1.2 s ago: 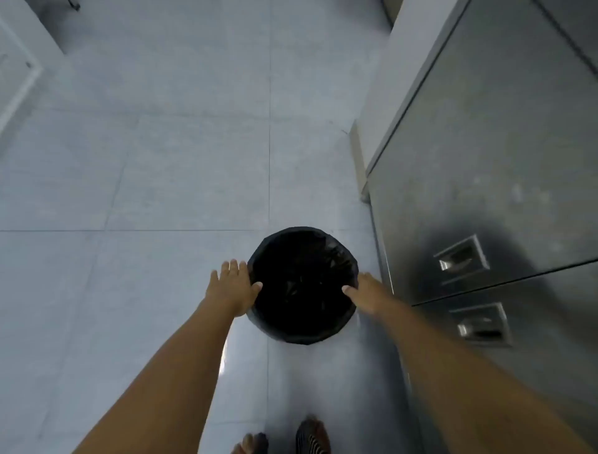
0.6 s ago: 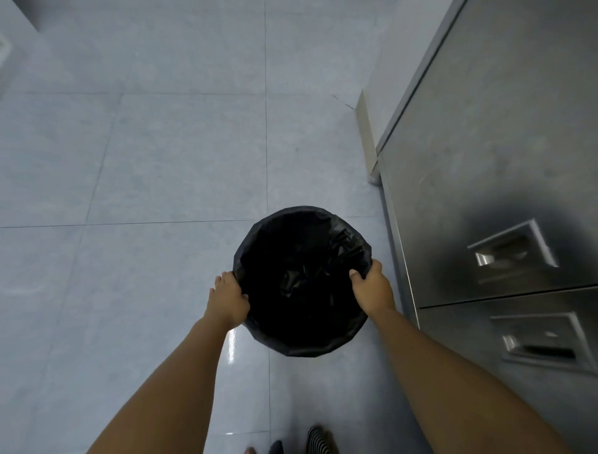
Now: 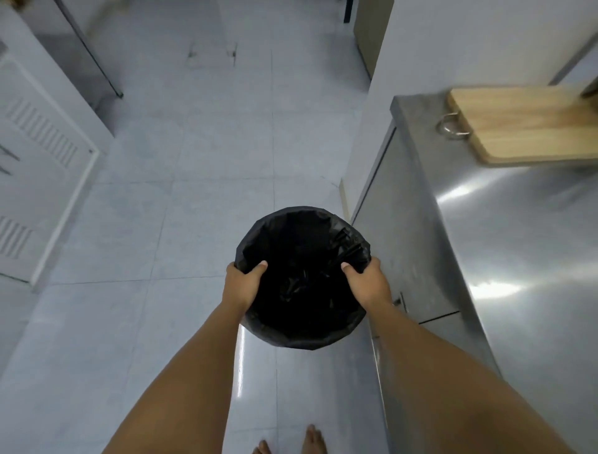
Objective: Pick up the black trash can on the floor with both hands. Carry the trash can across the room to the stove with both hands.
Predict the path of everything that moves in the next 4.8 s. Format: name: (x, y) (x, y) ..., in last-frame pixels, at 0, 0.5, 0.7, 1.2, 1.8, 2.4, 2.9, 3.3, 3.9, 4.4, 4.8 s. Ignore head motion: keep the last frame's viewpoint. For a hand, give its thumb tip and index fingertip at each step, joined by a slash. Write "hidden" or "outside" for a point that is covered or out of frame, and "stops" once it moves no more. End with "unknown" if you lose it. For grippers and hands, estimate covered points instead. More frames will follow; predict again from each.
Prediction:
black trash can with bag liner: (303, 278) (298, 228) (294, 199) (282, 106) (290, 32) outside outside outside outside outside outside
left hand: (265, 261)/(245, 263) (261, 196)/(238, 211) (257, 161)/(233, 185) (251, 73)/(228, 99) outside/(245, 34) outside outside outside outside outside outside
right hand: (344, 262)/(361, 264) (341, 194)/(365, 202) (333, 162)/(357, 172) (314, 70)/(337, 86) outside/(334, 15) outside outside outside outside outside outside

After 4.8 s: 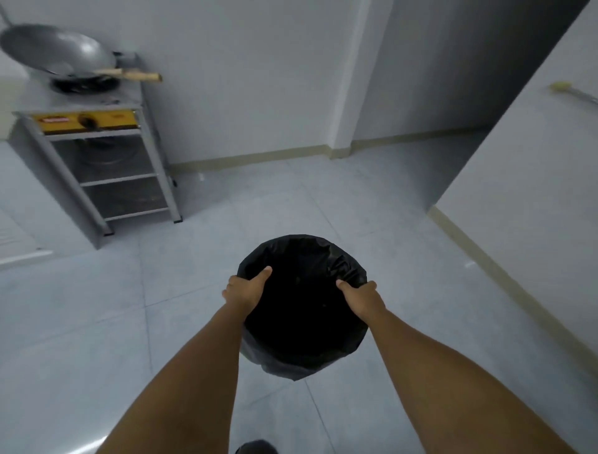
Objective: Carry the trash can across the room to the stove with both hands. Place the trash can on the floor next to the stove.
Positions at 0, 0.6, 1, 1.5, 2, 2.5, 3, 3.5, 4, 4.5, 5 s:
black trash can with bag liner: (303, 306) (261, 260) (241, 209) (226, 174) (216, 139) (209, 128) (211, 146) (214, 173) (211, 177) (210, 174) (208, 166)
left hand: (270, 265)/(240, 281) (225, 233)/(206, 260) (209, 184)/(192, 213) (197, 149)/(184, 179) (191, 119)/(179, 149) (189, 110)/(179, 138) (195, 136)/(184, 153) (200, 167)/(188, 178) (197, 172)/(187, 179) (196, 172)/(183, 172) (193, 162)/(181, 163)
right hand: (339, 278)/(366, 285) (281, 224)/(303, 228) (260, 181)/(281, 186) (241, 150)/(260, 156) (231, 122)/(247, 128) (223, 115)/(238, 120) (223, 136)/(235, 139) (223, 163)/(235, 166) (223, 167)/(228, 165) (223, 166)/(231, 162) (220, 155)/(228, 153)

